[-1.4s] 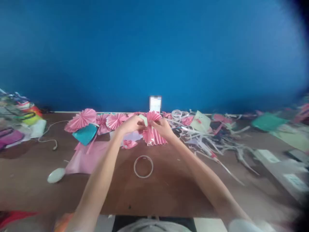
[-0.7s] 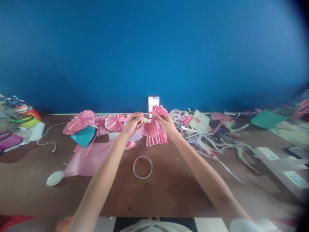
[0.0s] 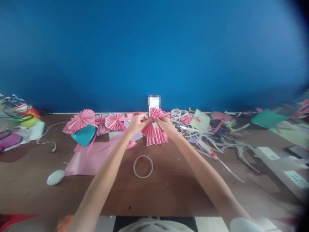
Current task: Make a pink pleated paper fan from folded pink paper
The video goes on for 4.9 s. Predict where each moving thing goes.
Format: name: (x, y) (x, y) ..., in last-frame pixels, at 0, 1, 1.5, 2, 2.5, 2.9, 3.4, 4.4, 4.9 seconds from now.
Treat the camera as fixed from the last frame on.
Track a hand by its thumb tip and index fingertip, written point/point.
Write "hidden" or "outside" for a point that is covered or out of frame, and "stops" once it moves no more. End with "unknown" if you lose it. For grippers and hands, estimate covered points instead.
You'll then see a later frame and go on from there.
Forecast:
pink pleated paper fan: (153, 122) (151, 129) (151, 127) (150, 128) (151, 128) (148, 120) (150, 117) (159, 125) (161, 128)
thin pink paper strip: (150, 119) (151, 119) (151, 118) (152, 119) (152, 119) (153, 118) (156, 116) hidden hidden
left hand: (152, 120)/(148, 122) (148, 124)/(149, 124) (149, 120)/(149, 121) (150, 119)/(152, 121) (151, 120)/(150, 121) (144, 116)/(144, 117) (142, 117)/(142, 118) (152, 127)/(151, 127) (158, 125)/(158, 127)
right hand: (153, 117)/(155, 125) (154, 121)/(152, 125) (157, 117)/(154, 119) (154, 119)/(152, 122) (154, 121)/(152, 123) (159, 115)/(159, 118) (162, 112)/(162, 117) (163, 112)/(164, 116) (161, 114)/(162, 118)

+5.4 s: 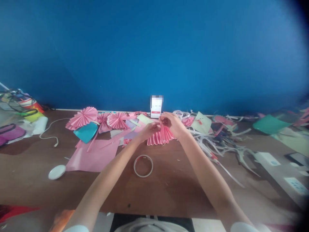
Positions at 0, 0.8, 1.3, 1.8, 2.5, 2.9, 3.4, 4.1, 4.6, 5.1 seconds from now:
pink pleated paper fan: (163, 131) (147, 119) (149, 120) (150, 119) (152, 118) (153, 120) (151, 118) (154, 118) (149, 117) (139, 128)
thin pink paper strip: hidden (156, 119) (160, 119) (160, 118) (160, 116) hidden hidden hidden (159, 114) (202, 103)
left hand: (161, 128)/(161, 128) (146, 115)/(141, 121) (147, 120)/(145, 121) unknown
right hand: (162, 116)/(164, 120) (168, 111)/(171, 115) (169, 112)/(175, 117) (169, 111)/(175, 116) (166, 110)/(166, 116) (182, 104)/(182, 111) (186, 103)/(192, 106) (159, 119)/(157, 122) (170, 110)/(172, 113) (235, 97)/(236, 100)

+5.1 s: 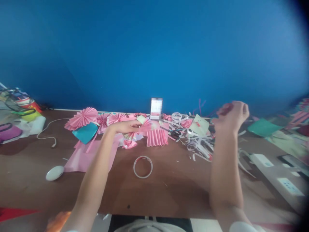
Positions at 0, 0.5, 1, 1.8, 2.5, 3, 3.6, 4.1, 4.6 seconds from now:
pink pleated paper fan: (139, 129) (145, 119) (152, 120) (137, 109) (135, 112) (140, 112) (144, 115) (138, 112) (144, 111)
thin white tape roll: (143, 167) (143, 167) (143, 167) (143, 167) (143, 167) (143, 167) (143, 167) (142, 166) (159, 126)
left hand: (142, 129)/(142, 122) (146, 122)/(145, 119) (152, 121)/(152, 121) (142, 113)/(142, 111) (138, 107)/(142, 113) (143, 113)/(143, 114) (147, 113)/(146, 116) (143, 107)/(143, 113) (151, 116)/(148, 118)
right hand: (232, 101)/(233, 103) (214, 109)/(211, 105) (154, 125)/(154, 129) (187, 116)/(185, 116) (198, 119)/(195, 117) (198, 126)/(193, 125) (146, 166)/(145, 165) (142, 182)/(143, 177) (168, 123)/(165, 129)

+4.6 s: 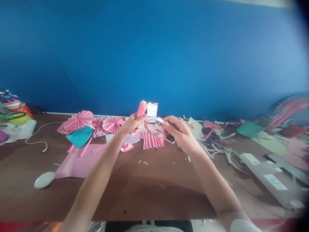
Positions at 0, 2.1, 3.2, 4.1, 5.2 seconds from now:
pink pleated paper fan: (140, 113) (143, 117) (145, 116) (144, 119) (150, 143)
thin white tape roll: (155, 127) (154, 128) (158, 122) (160, 121) (161, 129)
left hand: (147, 118)/(144, 120) (151, 123)/(149, 124) (150, 115)/(149, 114) (130, 107)/(137, 111) (162, 142)/(162, 145)

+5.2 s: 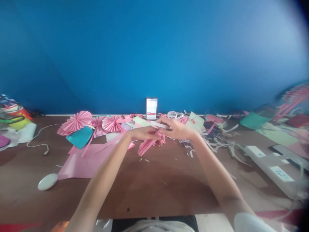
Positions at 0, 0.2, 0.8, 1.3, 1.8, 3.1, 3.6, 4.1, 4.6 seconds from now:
pink pleated paper fan: (150, 140) (151, 132) (145, 120) (149, 123) (151, 126) (152, 126) (152, 126) (151, 124) (147, 122)
thin white tape roll: (161, 126) (162, 118) (167, 118) (160, 123) (162, 123) (162, 123) stops
left hand: (162, 139)/(163, 142) (160, 129)/(161, 131) (149, 109)/(152, 114) (151, 111)/(154, 119) (153, 114)/(157, 116) (154, 114)/(157, 118) (155, 115)/(159, 117) (150, 111)/(154, 114) (150, 113)/(149, 109)
right hand: (160, 131)/(157, 127) (162, 120)/(159, 120) (170, 111)/(168, 109) (160, 117)/(159, 114) (162, 116)/(162, 115) (162, 116)/(160, 116) (159, 118)/(156, 118) (167, 113)/(166, 113) (163, 115)/(158, 114)

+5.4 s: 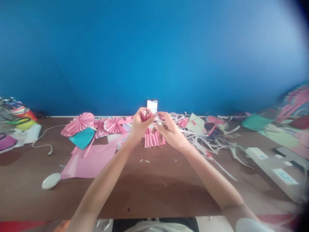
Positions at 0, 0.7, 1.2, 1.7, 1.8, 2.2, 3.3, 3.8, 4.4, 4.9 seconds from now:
thin white tape roll: (158, 124) (160, 128) (161, 127) (157, 129) (157, 129) (157, 129) (157, 128) (158, 128) (157, 132) (156, 132)
left hand: (156, 116)/(151, 113) (149, 111)/(149, 111) (142, 107)/(149, 111) (146, 110)/(154, 115) (146, 110)/(155, 116) (146, 110)/(155, 117) (145, 109)/(156, 119) (155, 113)/(157, 120) (141, 107)/(149, 114) (144, 107)/(151, 117)
right hand: (155, 125)/(155, 116) (156, 119)/(157, 127) (158, 120)/(157, 130) (153, 122)/(158, 132) (153, 122)/(158, 132) (153, 122)/(157, 132) (153, 122)/(154, 131) (153, 122)/(155, 132) (153, 124)/(158, 135) (153, 124)/(155, 134)

